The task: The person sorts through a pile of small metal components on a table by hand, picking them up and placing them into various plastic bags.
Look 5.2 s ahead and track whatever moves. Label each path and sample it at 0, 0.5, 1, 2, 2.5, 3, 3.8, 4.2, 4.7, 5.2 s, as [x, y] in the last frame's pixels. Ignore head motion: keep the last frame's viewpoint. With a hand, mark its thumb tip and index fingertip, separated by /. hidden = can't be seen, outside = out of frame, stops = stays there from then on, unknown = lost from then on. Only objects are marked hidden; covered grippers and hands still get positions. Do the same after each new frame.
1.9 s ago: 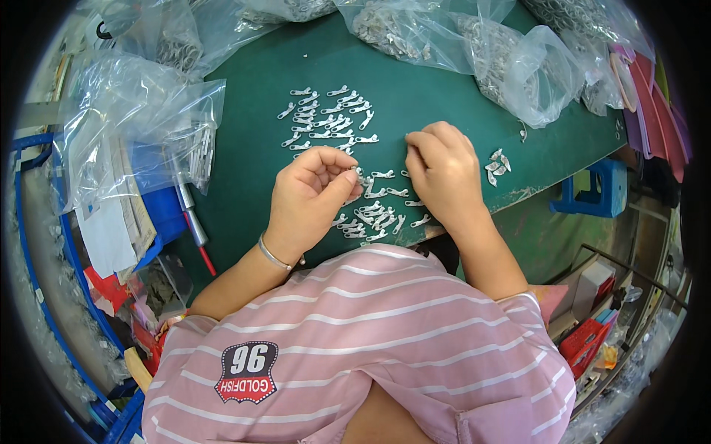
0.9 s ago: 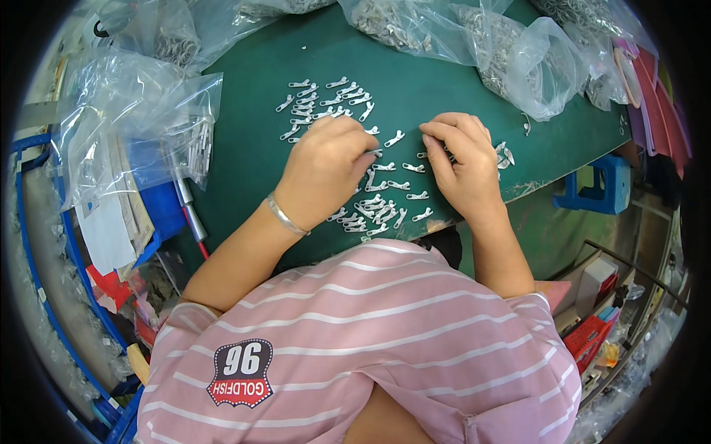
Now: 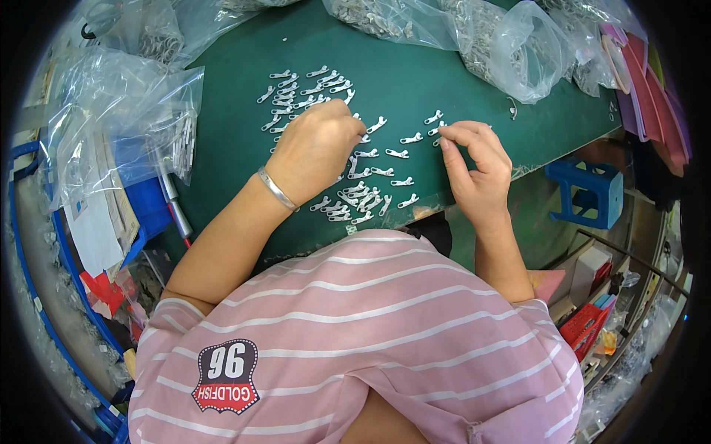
pile of silver zipper pulls: [339, 155] [339, 155] [339, 155] [310, 150] [320, 143] [289, 113] [226, 143] outside hidden hidden
left hand: [351, 134]/[359, 128] [273, 159]/[270, 147] [316, 232]/[276, 150] [267, 109]/[261, 87] [311, 91]/[316, 74] [265, 98]/[288, 79] [206, 113]/[211, 115] outside outside outside
right hand: [444, 140]/[443, 130] [424, 141]/[418, 131] [366, 229]/[388, 143] [349, 219]/[364, 112] [334, 195]/[342, 93] [294, 111]/[287, 99] [294, 171]/[278, 139] [302, 180]/[316, 174] [306, 24]/[329, 43] outside

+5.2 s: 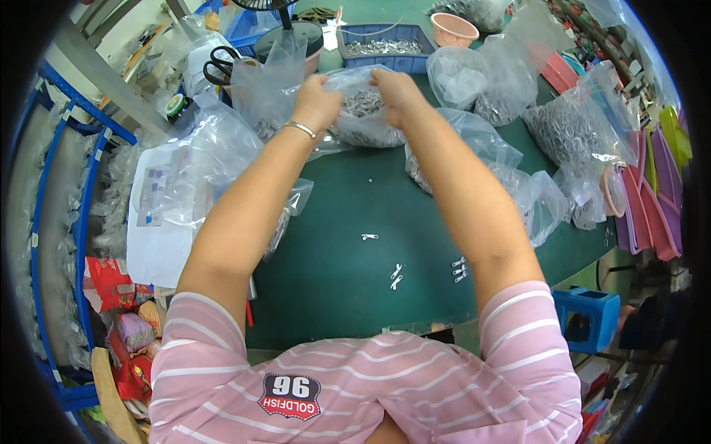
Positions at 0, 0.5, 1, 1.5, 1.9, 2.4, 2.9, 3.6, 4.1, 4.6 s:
small bunch of silver zipper pulls: [459, 270] [459, 270] [459, 270] [459, 270] [456, 274] [417, 287] [420, 267] [432, 267] [432, 271] [433, 274]
single silver zipper pull: hidden hidden hidden hidden hidden hidden hidden [464, 253] [435, 263] [437, 262]
open clear bag of zipper pulls: [362, 109] [376, 127] stops
left hand: [340, 99]/[334, 86] [370, 243]/[370, 232] [360, 205]/[362, 198] [336, 147]/[335, 136] [403, 243]/[405, 235] [411, 274]/[420, 269] [399, 245]/[424, 246] [399, 233]/[435, 242] [400, 236]/[435, 245] [399, 238]/[437, 250]
right hand: [369, 65]/[367, 73] [397, 286]/[392, 273] [396, 218]/[392, 210] [461, 232]/[452, 210] [457, 279]/[459, 269] [432, 275]/[435, 263] [515, 223]/[516, 217] [476, 254]/[473, 246] [465, 258]/[463, 246] [453, 265]/[452, 258]

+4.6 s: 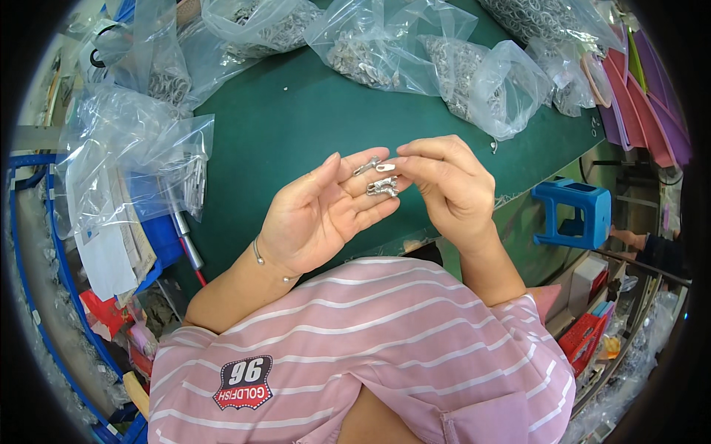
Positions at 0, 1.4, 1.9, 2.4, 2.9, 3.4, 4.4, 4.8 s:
small bunch of silver zipper pulls: [381, 185] [384, 194] [385, 198] [383, 191] [368, 178] [332, 178] [397, 215] [358, 198]
bunch of leaf-shaped metal pieces: [471, 178] [471, 178] [471, 178] [471, 178] [471, 178] [471, 178] [432, 153] [392, 28]
single silver zipper pull: [386, 168] [387, 176] [382, 185] hidden hidden hidden hidden hidden
left hand: [326, 148]/[385, 152] [331, 155]/[388, 160] [338, 161]/[390, 166] [338, 161]/[390, 160] [332, 159]/[382, 154] [315, 159]/[344, 147] [397, 219]/[389, 212] [380, 201]/[380, 200]
right hand: [409, 167]/[403, 158] [403, 177]/[407, 165] [401, 184]/[403, 176] [389, 196]/[395, 185] [378, 182]/[382, 171] [364, 186]/[361, 171] [437, 158]/[440, 153] [398, 37]/[399, 30]

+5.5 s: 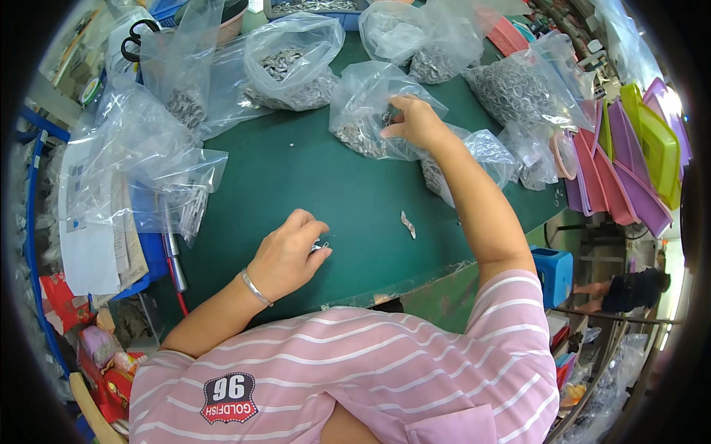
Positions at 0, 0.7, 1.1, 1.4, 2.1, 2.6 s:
clear bag of leaf-shaped pieces: [372, 113] [384, 114] [384, 114] [384, 114] [386, 92] [395, 104]
left hand: [323, 251]/[324, 232] [326, 257]/[330, 239] [338, 266]/[343, 247] [333, 270]/[337, 251] stops
right hand: [386, 126]/[387, 101] [416, 189]/[410, 171] [412, 226]/[408, 219] [443, 146]/[440, 137] [421, 85]/[427, 86] [468, 6]/[472, 14]

